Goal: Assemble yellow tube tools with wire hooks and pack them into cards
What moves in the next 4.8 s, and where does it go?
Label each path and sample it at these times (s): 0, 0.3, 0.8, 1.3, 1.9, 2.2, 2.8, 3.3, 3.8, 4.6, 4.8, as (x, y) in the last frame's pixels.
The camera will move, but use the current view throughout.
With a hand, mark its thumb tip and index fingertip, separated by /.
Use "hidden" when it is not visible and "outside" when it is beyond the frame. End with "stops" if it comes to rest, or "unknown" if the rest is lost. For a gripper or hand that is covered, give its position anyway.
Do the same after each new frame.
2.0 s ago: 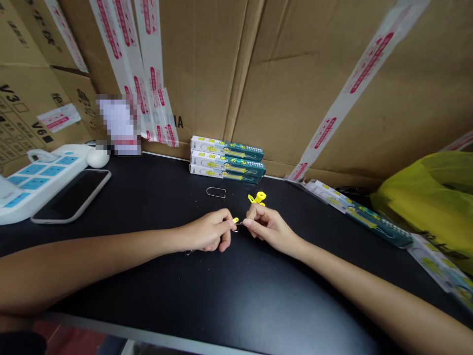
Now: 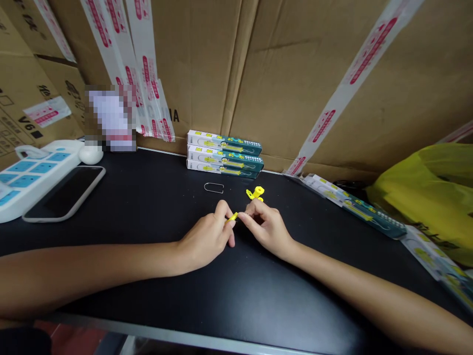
yellow plunger rod with spring: (231, 219) (234, 217) (238, 217) (220, 225) (227, 195) (226, 197) (219, 211) (223, 216) (223, 218) (216, 216) (217, 216)
wire hook: hidden hidden hidden (249, 233) (244, 223) (242, 227) (197, 244) (191, 248) (191, 249) (196, 252) (197, 253)
left hand: (235, 222)/(233, 224) (237, 219)/(230, 224) (241, 219)/(233, 222) (234, 201)/(239, 217) (215, 187)/(230, 189) (227, 192)/(233, 194) (230, 198)/(232, 209) (237, 208)/(232, 218) (236, 205)/(230, 219) (232, 202)/(227, 214) (234, 202)/(233, 212)
right hand: (239, 215)/(251, 223) (240, 217)/(250, 225) (240, 217)/(250, 224) (243, 213)/(244, 217) (245, 205)/(247, 209) (244, 206)/(244, 215) (273, 190)/(261, 202) (277, 178)/(275, 183) (266, 198)/(266, 199) (248, 192)/(250, 192) (245, 193)/(252, 193)

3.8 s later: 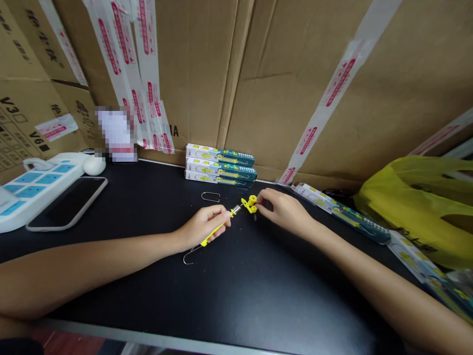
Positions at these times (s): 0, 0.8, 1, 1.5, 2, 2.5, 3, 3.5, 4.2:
wire hook: (190, 255) (195, 259) (196, 259) (196, 264) stops
flat yellow slotted piece: (246, 205) (243, 203) (242, 202) (237, 224) (243, 229) (241, 229) (238, 232) stops
left hand: (232, 213)/(227, 226) (228, 210)/(223, 221) (230, 211)/(229, 220) (230, 215)/(225, 225) (235, 224)/(226, 234) (233, 224)/(224, 233) stops
right hand: (260, 207)/(260, 207) (243, 201)/(245, 201) (241, 202)/(247, 202) (239, 212)/(240, 214) (244, 222)/(241, 224) (242, 224)/(241, 224) (241, 225)/(241, 228) stops

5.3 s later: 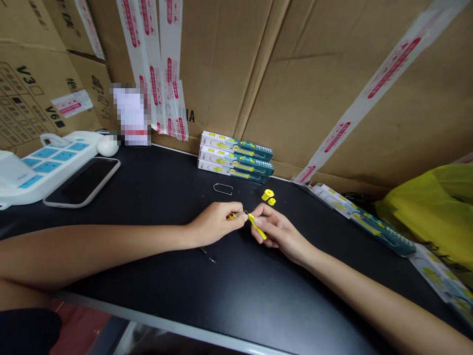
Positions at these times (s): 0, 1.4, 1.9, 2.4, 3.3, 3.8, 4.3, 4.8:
yellow plunger rod with spring: (231, 217) (232, 215) (232, 218) (216, 235) (214, 237) (220, 224) (212, 226) (209, 229)
wire hook: (208, 255) (208, 256) (208, 257) (209, 254) (199, 255) (214, 251) (204, 260) (188, 265)
flat yellow slotted piece: (257, 227) (258, 225) (259, 228) (253, 223) (259, 215) (251, 192) (234, 189) (241, 194)
left hand: (247, 216)/(235, 224) (248, 216)/(237, 225) (250, 219)/(237, 227) (250, 217)/(241, 233) (252, 220)/(244, 236) (247, 203)/(246, 209) (242, 199)/(232, 210) (241, 205)/(233, 216)
right hand: (253, 218)/(255, 222) (253, 217)/(255, 219) (253, 219)/(256, 220) (248, 228)/(255, 226) (260, 217)/(257, 212) (278, 194)/(278, 193) (289, 193)/(289, 192) (314, 193)/(317, 191)

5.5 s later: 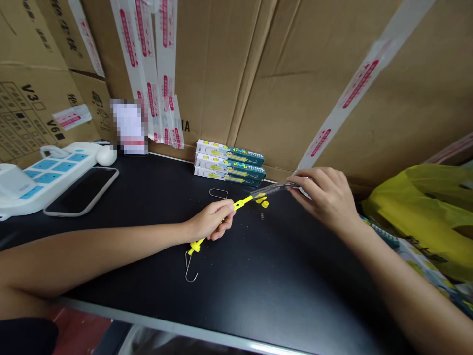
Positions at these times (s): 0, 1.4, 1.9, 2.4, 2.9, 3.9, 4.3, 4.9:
yellow plunger rod with spring: (209, 231) (207, 240) (207, 244) (210, 248) (263, 209) stops
wire hook: (189, 269) (170, 265) (171, 269) (172, 271) hidden hidden hidden hidden
flat yellow slotted piece: (242, 202) (246, 215) (250, 225) (255, 224) (302, 180) (298, 176) (299, 176) (305, 179)
clear plastic tube: (279, 187) (255, 212) (259, 220) (262, 220) (305, 177) (276, 197) stops
left hand: (236, 207)/(229, 220) (244, 214)/(240, 230) (240, 204)/(241, 222) (242, 203)/(239, 223) (249, 214)/(246, 231) (251, 226)/(250, 238) (252, 227)/(251, 238) (247, 228)/(248, 237)
right hand: (290, 189)/(289, 181) (273, 202)/(278, 185) (246, 230)/(240, 224) (234, 239)/(234, 233) (282, 192)/(286, 189) (260, 213)/(255, 210) (257, 214)/(254, 209) (256, 215)/(255, 211)

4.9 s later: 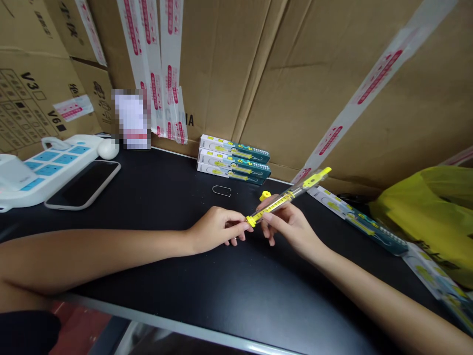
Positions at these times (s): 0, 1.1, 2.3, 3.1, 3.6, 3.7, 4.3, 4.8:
yellow plunger rod with spring: (271, 207) (275, 216) (240, 192) (235, 190) (234, 187) (234, 187) (236, 192) (238, 192)
flat yellow slotted piece: (316, 177) (336, 212) (281, 198) (277, 197) (274, 193) (274, 193) (276, 200) (276, 201)
clear plastic tube: (284, 198) (294, 215) (250, 193) (246, 191) (245, 189) (245, 189) (247, 194) (247, 195)
small metal spring: (267, 215) (267, 215) (267, 215) (267, 215) (285, 201) (292, 195) (289, 202) (286, 204)
left hand: (251, 227)/(252, 236) (248, 219)/(241, 232) (226, 189)/(218, 199) (224, 178)/(219, 193) (224, 177)/(217, 192) (223, 176)/(217, 191) (227, 180)/(218, 194) (228, 181)/(219, 195)
right hand: (262, 215)/(260, 210) (258, 221)/(263, 216) (293, 210)/(292, 200) (270, 220)/(268, 211) (288, 202)/(286, 199) (295, 198)/(290, 194) (292, 205)/(292, 203) (291, 205)/(288, 204)

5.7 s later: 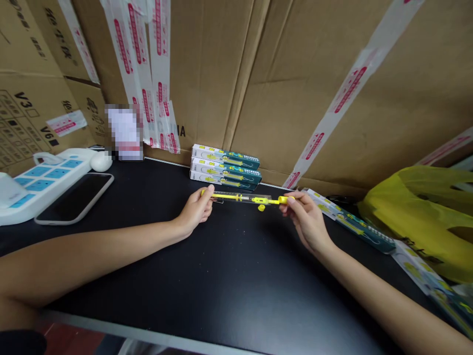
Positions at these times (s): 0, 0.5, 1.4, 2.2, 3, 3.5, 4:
flat yellow slotted piece: (263, 200) (263, 203) (264, 206) (264, 214) (263, 209) (263, 203) (263, 204)
clear plastic tube: (234, 197) (236, 199) (237, 201) (239, 206) (238, 203) stops
yellow cylindrical cap: (283, 200) (282, 204) (278, 209) (277, 218) (277, 212) (279, 206) (279, 206)
right hand: (287, 197)/(286, 195) (285, 204)/(284, 200) (275, 215)/(280, 208) (279, 212)/(281, 227) (283, 210)/(281, 220) (280, 212)/(281, 206) (280, 215)/(281, 202)

